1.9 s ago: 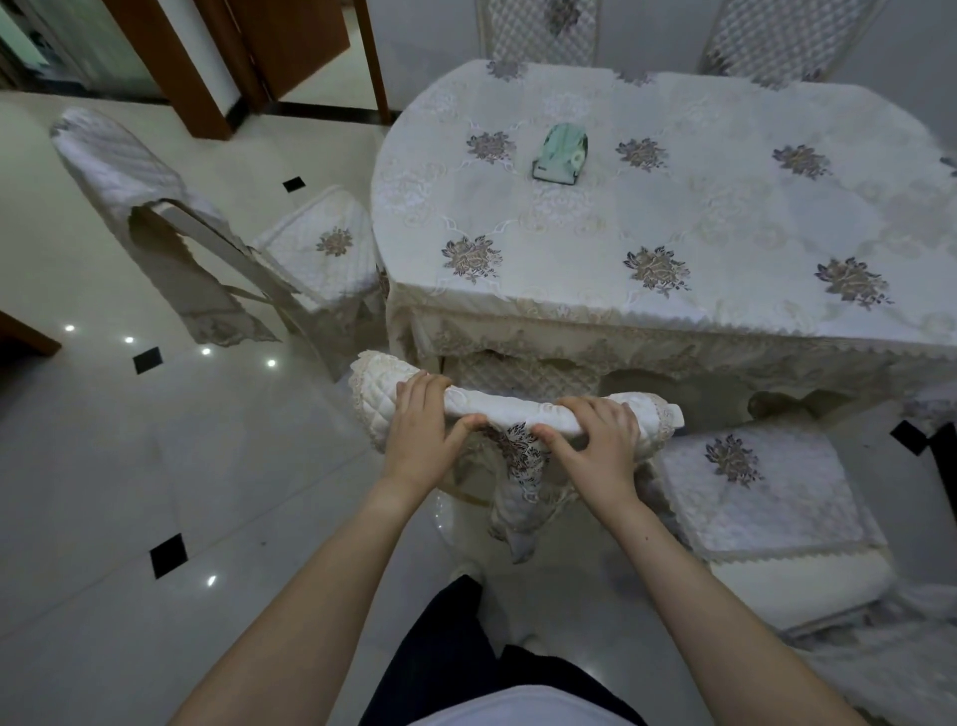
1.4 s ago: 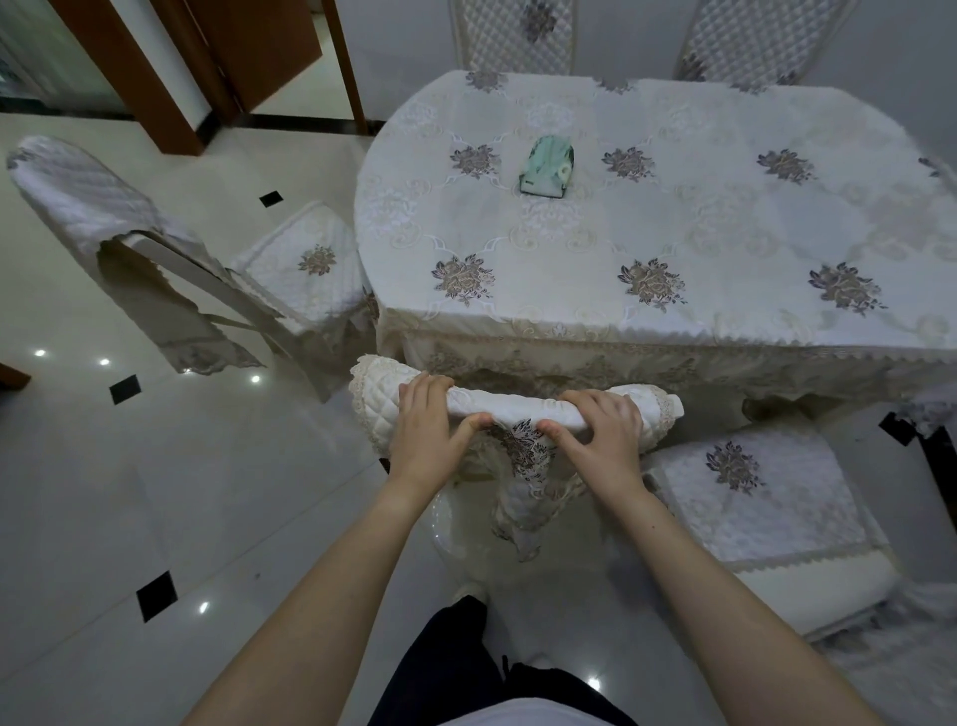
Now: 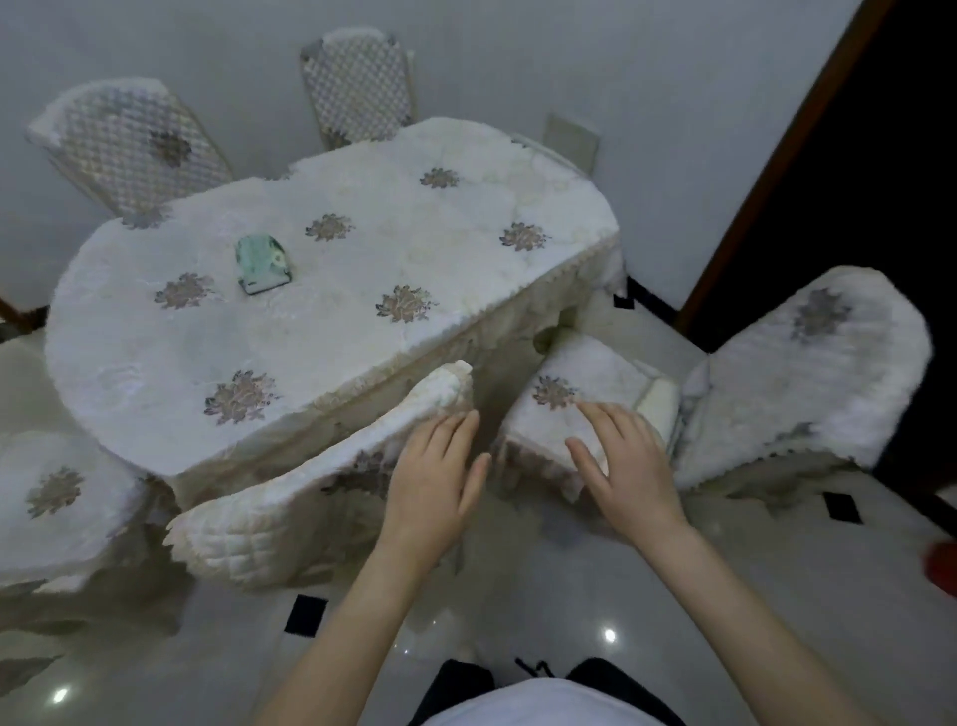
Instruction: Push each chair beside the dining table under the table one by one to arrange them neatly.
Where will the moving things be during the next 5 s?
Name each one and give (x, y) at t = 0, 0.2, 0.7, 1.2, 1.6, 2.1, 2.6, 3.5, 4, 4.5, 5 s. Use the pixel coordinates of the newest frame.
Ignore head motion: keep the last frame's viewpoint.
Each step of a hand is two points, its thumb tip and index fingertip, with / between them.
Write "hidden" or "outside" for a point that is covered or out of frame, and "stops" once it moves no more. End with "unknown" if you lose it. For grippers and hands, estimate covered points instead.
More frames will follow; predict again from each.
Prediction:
dining chair with white quilted cover: (740, 404) (740, 404) (740, 404) (740, 404) (740, 404) (740, 404) (740, 408) (710, 406) (675, 404) (638, 399) (614, 394)
left hand: (482, 451)/(472, 417) (605, 475)/(594, 444) (922, 580)/(886, 548) outside outside (941, 320)/(892, 305) (926, 356)/(876, 372) (876, 347)/(828, 366) (816, 344)/(772, 361) (754, 337)/(712, 349) (716, 321)/(673, 336)
right hand: (571, 436)/(580, 411) (705, 487)/(712, 466) outside outside outside outside/(937, 290) (939, 336)/(879, 325) (892, 333)/(851, 323) (835, 331)/(797, 322) (771, 327)/(739, 314) (731, 314)/(702, 305)

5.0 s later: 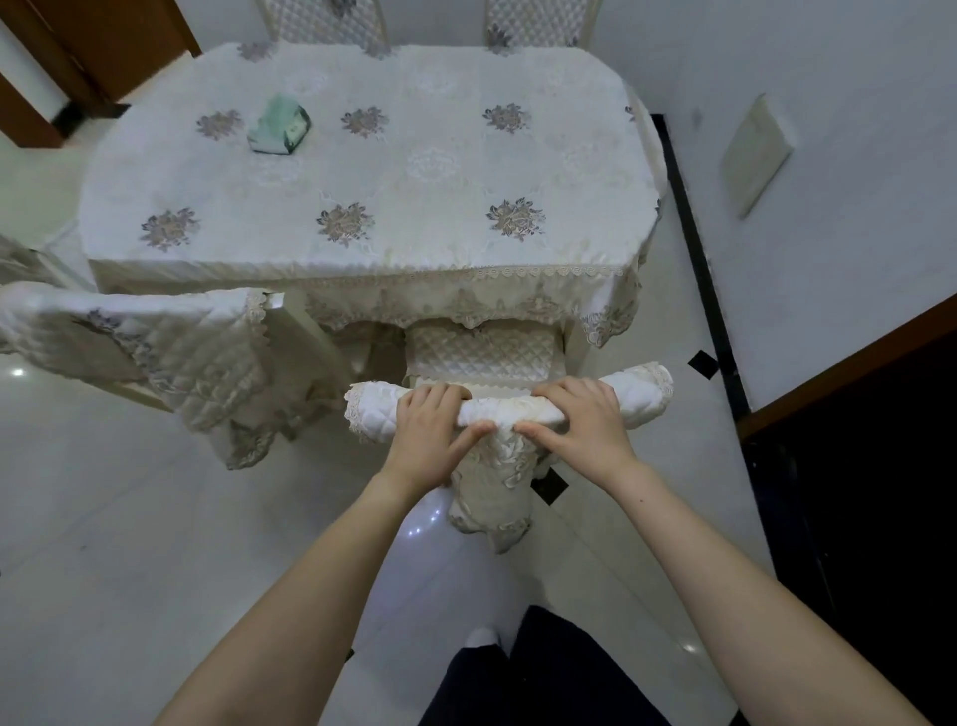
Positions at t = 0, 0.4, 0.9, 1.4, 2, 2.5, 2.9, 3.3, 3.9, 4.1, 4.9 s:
dining chair with white quilted cover: (504, 434) (500, 433) (498, 430) (490, 391) (487, 375) (489, 374) (456, 364) stops
left hand: (490, 416)/(464, 403) (499, 422)/(461, 403) (498, 397)/(458, 383) (480, 331)/(446, 322) (470, 303)/(439, 296) (465, 302)/(443, 294) (566, 325)/(561, 303) (679, 433)/(671, 411) (760, 253)/(748, 249) (775, 181)/(764, 181) (802, 48)/(783, 51)
right hand: (518, 421)/(530, 393) (550, 417)/(554, 393) (541, 395)/(547, 375) (521, 332)/(527, 318) (508, 305)/(516, 293) (511, 305)/(523, 292) (650, 337)/(652, 317) (770, 467)/(771, 447) (829, 270)/(828, 270) (838, 199)/(836, 203) (839, 59)/(832, 59)

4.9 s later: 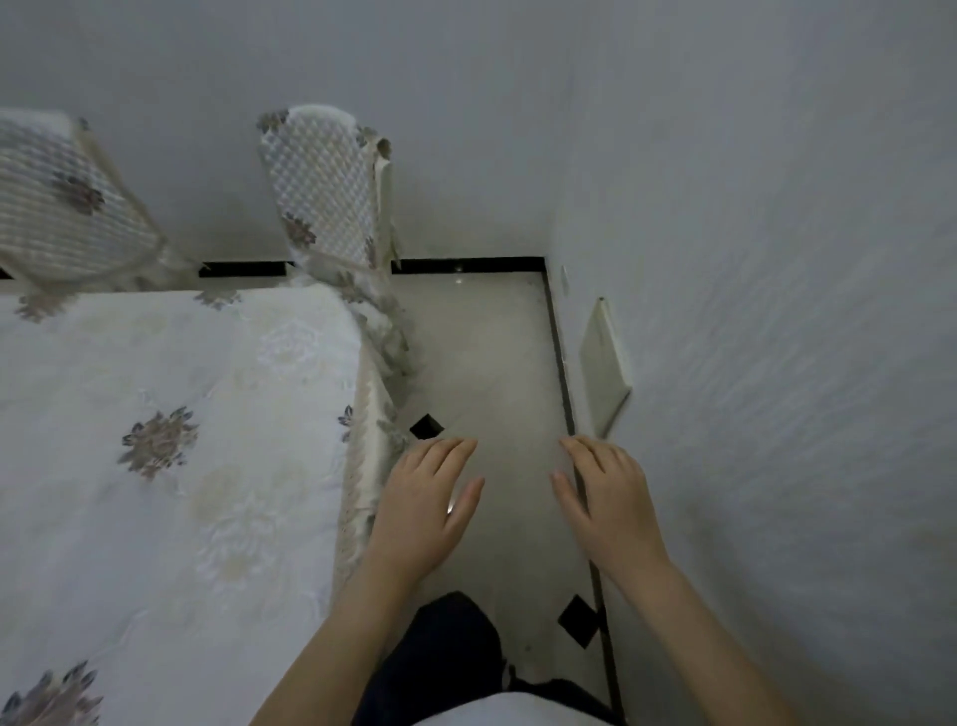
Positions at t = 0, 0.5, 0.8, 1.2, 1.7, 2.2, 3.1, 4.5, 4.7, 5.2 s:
dining chair with white quilted cover: (329, 210) (329, 210) (329, 210) (329, 210) (329, 210) (329, 210) (339, 192) (317, 187) (311, 186) (293, 187)
left hand: (478, 472)/(474, 443) (464, 278)/(461, 273) (454, 201)/(451, 201) (457, 151)/(451, 156) (417, 109)/(409, 118) (329, 86)/(315, 96) (338, 108)/(331, 127) (315, 116)/(318, 132) (307, 115)/(311, 132) (288, 119)/(294, 135)
right hand: (557, 470)/(563, 443) (518, 276)/(524, 273) (503, 201)/(508, 201) (496, 141)/(496, 149) (444, 98)/(441, 107) (350, 72)/(343, 79) (328, 107)/(311, 120) (297, 106)/(284, 123) (288, 104)/(276, 123) (268, 110)/(257, 128)

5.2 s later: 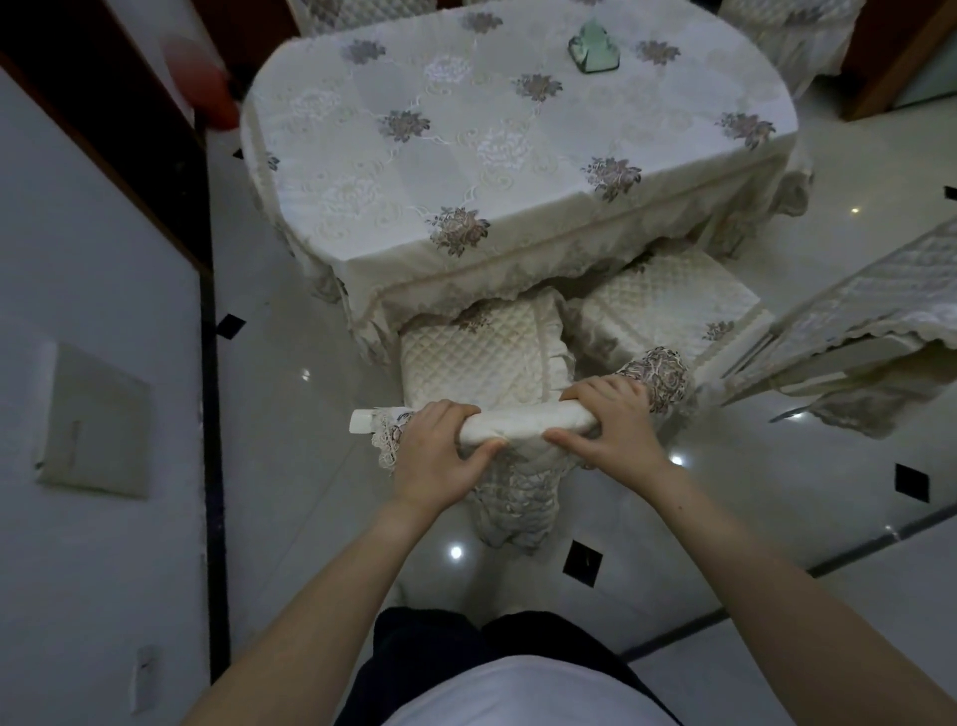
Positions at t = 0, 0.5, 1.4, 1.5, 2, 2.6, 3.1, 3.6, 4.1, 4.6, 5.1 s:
dining chair with white quilted cover: (517, 442) (535, 412) (515, 349) (514, 343) (513, 336) (511, 336) (537, 337) stops
left hand: (501, 436)/(477, 418) (534, 391)/(505, 380) (501, 296)/(479, 293) (499, 291)/(478, 287) (497, 283)/(477, 278) (496, 286)/(477, 282) (548, 287)/(552, 269) (702, 377)/(711, 367) (956, 335)/outside outside outside
right hand: (546, 428)/(562, 407) (573, 380)/(583, 359) (537, 286)/(549, 275) (534, 280)/(546, 269) (533, 270)/(545, 262) (540, 273)/(546, 261) (613, 290)/(623, 275) (794, 408)/(803, 405) outside outside outside

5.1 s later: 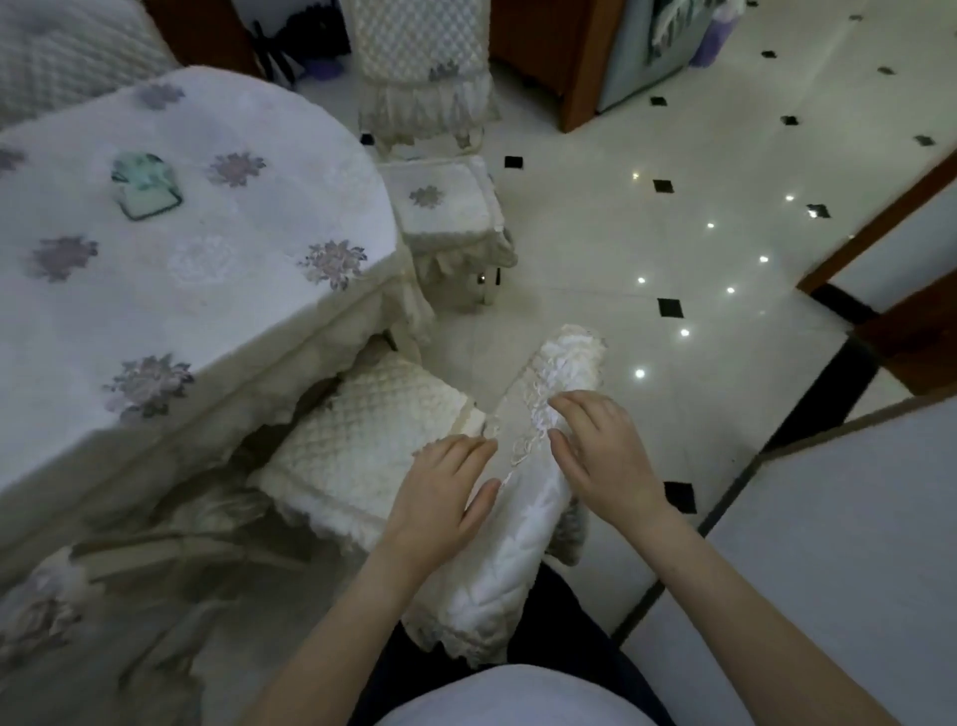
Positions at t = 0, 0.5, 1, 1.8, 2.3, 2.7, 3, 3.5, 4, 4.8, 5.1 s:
dining chair with white quilted cover: (501, 479) (499, 483) (502, 483) (499, 478) (489, 484) (472, 488) (453, 492) (411, 505) (399, 504) (398, 490) (383, 474)
left hand: (494, 475)/(492, 448) (521, 513)/(494, 488) (556, 519)/(511, 515) (548, 511)/(509, 513) (534, 515)/(493, 517) (501, 521)/(462, 521) (466, 527)/(425, 524) (370, 552)/(334, 539) (346, 550)/(312, 536) (362, 496)/(327, 508) (338, 472)/(305, 485)
right hand: (555, 429)/(553, 404) (557, 458)/(537, 429) (577, 473)/(549, 438) (569, 471)/(547, 435) (554, 478)/(536, 439) (525, 484)/(511, 444) (493, 492)/(484, 451) (407, 518)/(411, 474) (387, 512)/(391, 473) (399, 472)/(394, 446) (372, 448)/(369, 424)

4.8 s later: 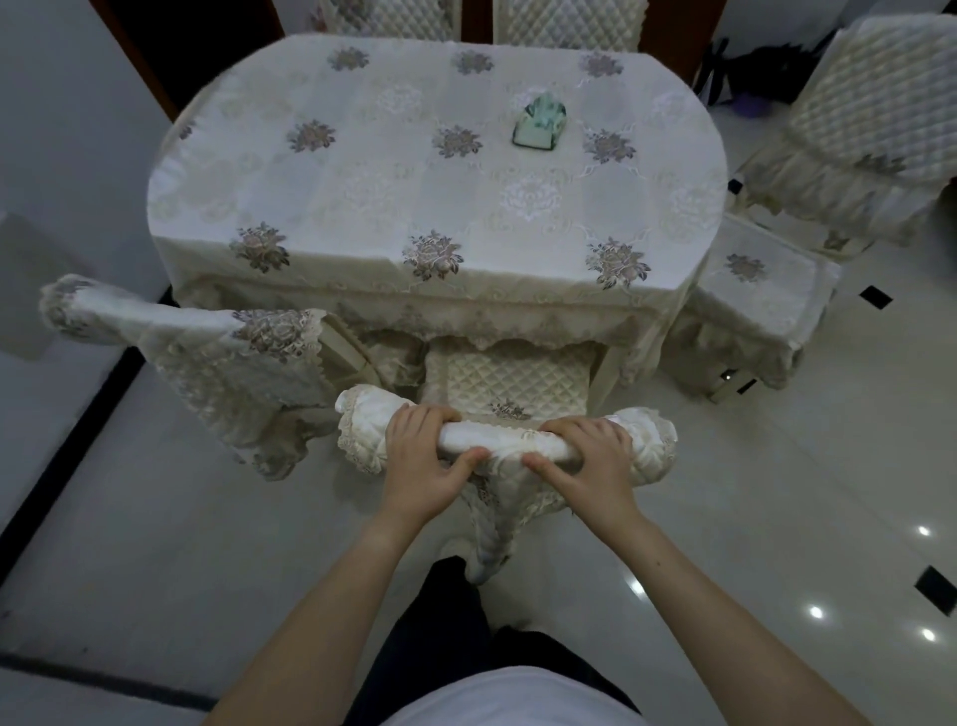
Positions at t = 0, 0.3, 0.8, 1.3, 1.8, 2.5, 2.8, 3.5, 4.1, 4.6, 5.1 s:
dining chair with white quilted cover: (505, 467) (503, 433) (491, 383) (488, 375) (453, 391) (453, 391) hidden hidden hidden hidden hidden
left hand: (487, 442)/(459, 426) (487, 410)/(460, 398) (478, 354)/(453, 345) (472, 348)/(455, 338) (608, 364)/(608, 348) (854, 470)/(848, 456) outside outside outside outside outside
right hand: (525, 453)/(538, 431) (523, 417)/(535, 399) (512, 358)/(526, 347) (509, 350)/(525, 339) (681, 407)/(695, 381) (934, 541)/(941, 533) outside outside outside outside outside

